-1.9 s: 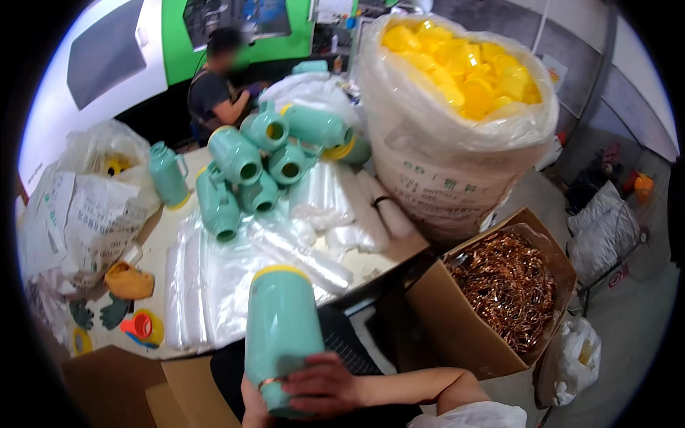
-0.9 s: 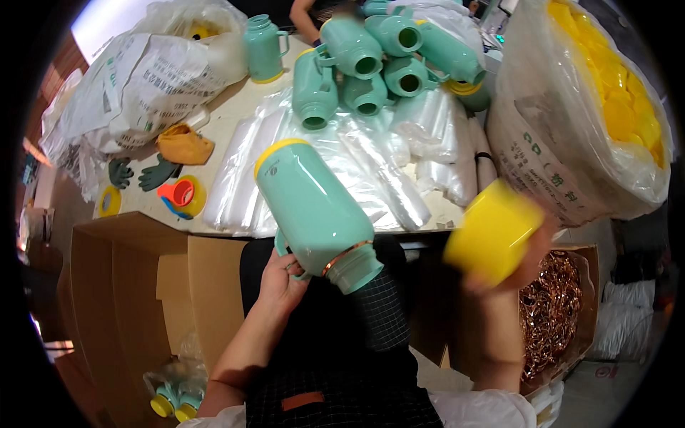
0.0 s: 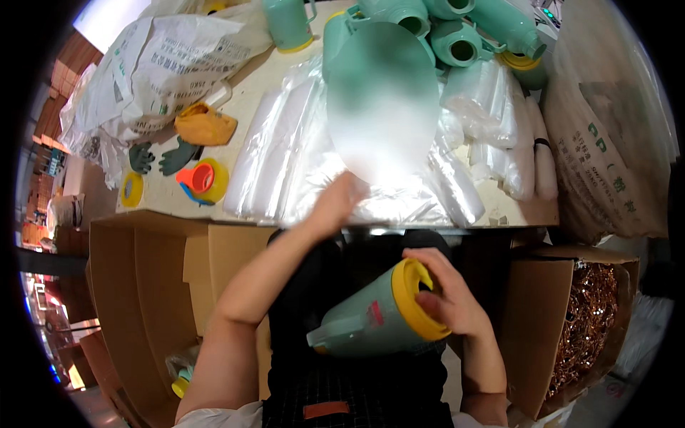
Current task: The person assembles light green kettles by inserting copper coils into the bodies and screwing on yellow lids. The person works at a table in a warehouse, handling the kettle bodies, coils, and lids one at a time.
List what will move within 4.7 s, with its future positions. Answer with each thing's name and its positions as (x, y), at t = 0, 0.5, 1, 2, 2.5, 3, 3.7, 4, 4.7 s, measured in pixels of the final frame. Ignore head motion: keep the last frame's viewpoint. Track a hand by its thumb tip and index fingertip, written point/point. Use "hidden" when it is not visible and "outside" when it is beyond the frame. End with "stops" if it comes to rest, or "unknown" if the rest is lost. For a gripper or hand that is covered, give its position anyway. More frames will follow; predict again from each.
light green kettle body: (380, 312) (388, 311) (386, 311) (198, 301) (251, 356) hidden hidden hidden hidden
light green kettle body: (396, 13) (396, 13) (396, 13) (396, 13) (396, 13) (393, 3) (353, 328) (340, 314) (340, 314)
yellow lid: hidden hidden (329, 350) (218, 367) (245, 375) (217, 364) stops
clear plastic bag: hidden (363, 175) (402, 201) (208, 286) (250, 338) hidden hidden hidden hidden
left hand: (361, 194)/(358, 187) (344, 173)/(341, 176) (392, 226)/(392, 236) (173, 335)/(172, 325) (234, 350)/(230, 337) (198, 305)/(181, 290) (342, 321)/(361, 250) (343, 276)/(345, 231) (324, 271)/(334, 243)
right hand: (414, 300)/(410, 256) (403, 255)/(407, 253) (425, 242)/(431, 242) (279, 396)/(247, 358) (324, 338)/(312, 314) (401, 31)/(440, 12) (565, 311)/(566, 307) (566, 315)/(570, 311) (555, 266)/(539, 256)

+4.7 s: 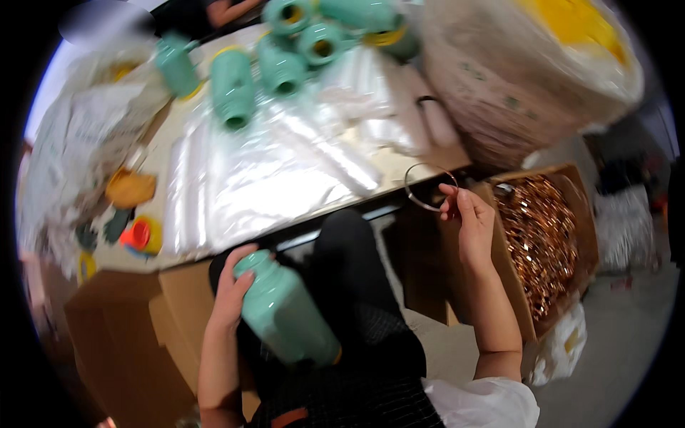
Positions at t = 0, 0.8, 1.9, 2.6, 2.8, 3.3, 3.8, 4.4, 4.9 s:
light green kettle body: (287, 310) (273, 317) (290, 330) (308, 287) (313, 279) (314, 285) (256, 277) (316, 287) (321, 289)
yellow lid: hidden hidden hidden hidden hidden (592, 15) (300, 337) hidden hidden
copper ring: (430, 187) (270, 284) (292, 325) (322, 332) (330, 333) (348, 336) hidden hidden hidden
left hand: (252, 271)/(256, 248) (262, 288)/(253, 256) (265, 283)/(272, 278) (272, 301)/(267, 279) (288, 309)/(282, 283) (288, 318)/(282, 289) (243, 314)/(234, 288) (276, 198)/(271, 185) (257, 228)/(252, 229)
right hand: (459, 191)/(442, 191) (285, 285)/(288, 275) (277, 271)/(275, 267) (516, 64)/(532, 33) (580, 2)/(586, 17) (579, 17)/(601, 13) (341, 314)/(338, 278) (333, 267)/(319, 234) (323, 253)/(325, 240)

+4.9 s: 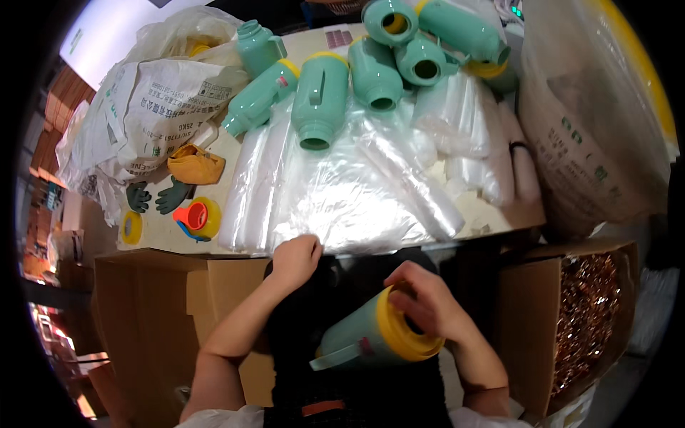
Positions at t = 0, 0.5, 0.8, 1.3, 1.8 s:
light green kettle body: (377, 332) (375, 323) (373, 328) (369, 318) (198, 322)
clear plastic bag: (348, 209) (356, 203) (392, 226) (393, 277) (188, 315)
left hand: (323, 244)/(317, 244) (338, 198)/(340, 206) (369, 240)/(373, 256) (347, 318)/(339, 294) (196, 354)/(190, 347)
right hand: (389, 297)/(393, 284) (390, 266)/(396, 262) (396, 261)/(396, 254) (419, 317)/(419, 317) (279, 395)/(255, 368)

